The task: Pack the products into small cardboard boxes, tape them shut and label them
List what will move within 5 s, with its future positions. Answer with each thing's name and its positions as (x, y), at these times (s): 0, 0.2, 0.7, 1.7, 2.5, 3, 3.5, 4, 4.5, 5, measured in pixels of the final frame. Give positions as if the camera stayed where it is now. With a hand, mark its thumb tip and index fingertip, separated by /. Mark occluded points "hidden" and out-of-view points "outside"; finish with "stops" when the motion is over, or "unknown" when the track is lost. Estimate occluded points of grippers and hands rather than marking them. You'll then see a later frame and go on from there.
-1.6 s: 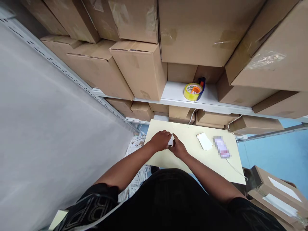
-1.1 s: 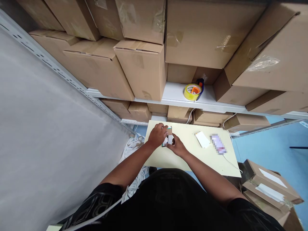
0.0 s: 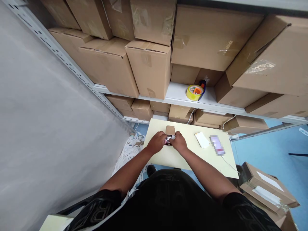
green and white product box: (169, 138) (169, 137) (171, 136) (166, 139) (167, 126) stops
pink bottle: (169, 140) (168, 139) (172, 138) (159, 130) (168, 143) (193, 153) (204, 160) (208, 164) (205, 159) (194, 156)
left hand: (164, 140)/(167, 138) (165, 141)/(167, 142) (173, 143)/(169, 138) (155, 130)/(150, 122) (169, 143)/(169, 133) (195, 149)/(190, 136) unknown

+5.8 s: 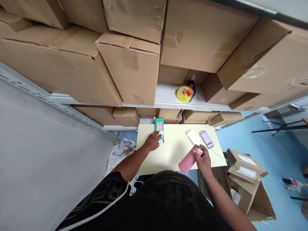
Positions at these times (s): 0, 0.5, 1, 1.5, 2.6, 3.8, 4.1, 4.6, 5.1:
green and white product box: (159, 129) (160, 130) (170, 145) (174, 149) (173, 149) (173, 148) (173, 148) (176, 148) (175, 150)
pink bottle: (190, 159) (187, 151) (188, 139) (188, 142) (174, 149) (175, 148) (176, 147) hidden hidden
left hand: (158, 143)/(162, 136) (161, 139)/(164, 138) (169, 137)/(167, 142) (169, 142)/(168, 147) (166, 147)/(166, 151) (168, 146)/(167, 150) (168, 147)/(168, 149) (172, 151)/(174, 147) (172, 149)/(174, 142)
right hand: (194, 150)/(199, 145) (191, 144)/(196, 138) (197, 134)/(201, 127) (191, 146)/(199, 137) (172, 156)/(174, 144) (177, 152)/(173, 147) (178, 151)/(175, 147) (179, 158)/(177, 149) (178, 154)/(176, 151)

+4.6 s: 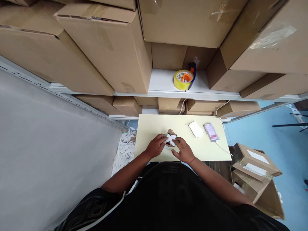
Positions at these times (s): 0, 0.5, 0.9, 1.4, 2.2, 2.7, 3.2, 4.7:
green and white product box: (171, 140) (170, 141) (170, 141) (152, 127) (147, 120) stops
tape dispenser with yellow tape: (185, 78) (185, 78) (185, 78) (185, 78) (185, 78) (185, 78) (185, 79) (193, 144)
left hand: (166, 142)/(169, 138) (167, 141)/(170, 133) (167, 149)/(163, 134) (151, 134)/(149, 124) (146, 142)/(146, 137) (169, 156)/(168, 152) (178, 164)/(177, 158) (163, 185)/(162, 179)
right hand: (173, 150)/(172, 141) (172, 146)/(171, 142) (174, 151)/(173, 139) (154, 135)/(153, 127) (163, 139)/(164, 134) (194, 143)/(193, 140) (183, 76)/(189, 77) (195, 145)/(198, 142)

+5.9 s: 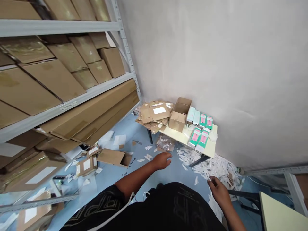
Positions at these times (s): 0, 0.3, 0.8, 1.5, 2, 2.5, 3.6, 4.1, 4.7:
small cardboard shipping box: (159, 112) (159, 112) (157, 111) (151, 102) (163, 96) (168, 102) (122, 99) (169, 110) (258, 181)
flattened cardboard box with two labels: hidden hidden hidden (157, 116) (166, 122) (176, 134) (157, 106) (160, 104) (160, 104)
left hand: (171, 161)/(172, 158) (154, 131)/(155, 128) (154, 122)/(155, 115) (143, 110)/(146, 108) (148, 108)/(152, 107) (158, 117)/(161, 114) (116, 102)/(119, 102) (158, 110)/(162, 112) (262, 168)/(260, 168)
right hand: (209, 180)/(209, 179) (194, 162)/(195, 162) (186, 134)/(186, 135) (171, 136)/(172, 137) (172, 135)/(176, 133) (182, 128)/(181, 128) (158, 104)/(162, 104) (181, 128)/(181, 127) (266, 202)/(267, 203)

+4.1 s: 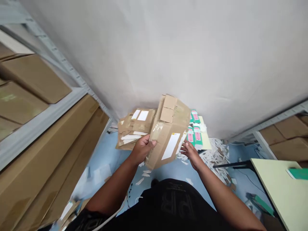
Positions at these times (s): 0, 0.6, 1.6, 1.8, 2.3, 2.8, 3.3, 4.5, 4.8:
small cardboard shipping box: (167, 132) (293, 171) outside outside outside outside outside outside outside
left hand: (157, 142)/(159, 138) (285, 162)/(276, 158) outside outside outside (304, 172)/(306, 169) (302, 171)/outside outside outside
right hand: (185, 143)/(183, 140) (281, 180)/(279, 178) outside outside outside outside outside outside outside

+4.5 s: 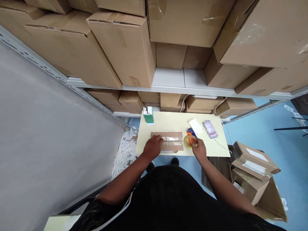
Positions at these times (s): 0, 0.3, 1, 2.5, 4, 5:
tape dispenser with yellow tape: (191, 138) (190, 138) (181, 137) (173, 142) (195, 138) (192, 137)
left hand: (161, 144)/(165, 143) (164, 143)/(165, 143) (163, 135)/(167, 139) (153, 145)/(153, 136) (164, 150)/(164, 134) (158, 141)/(159, 138)
right hand: (191, 142)/(193, 139) (193, 141)/(195, 139) (187, 142)/(184, 130) (184, 142)/(176, 135) (200, 137)/(193, 132) (188, 136)/(185, 138)

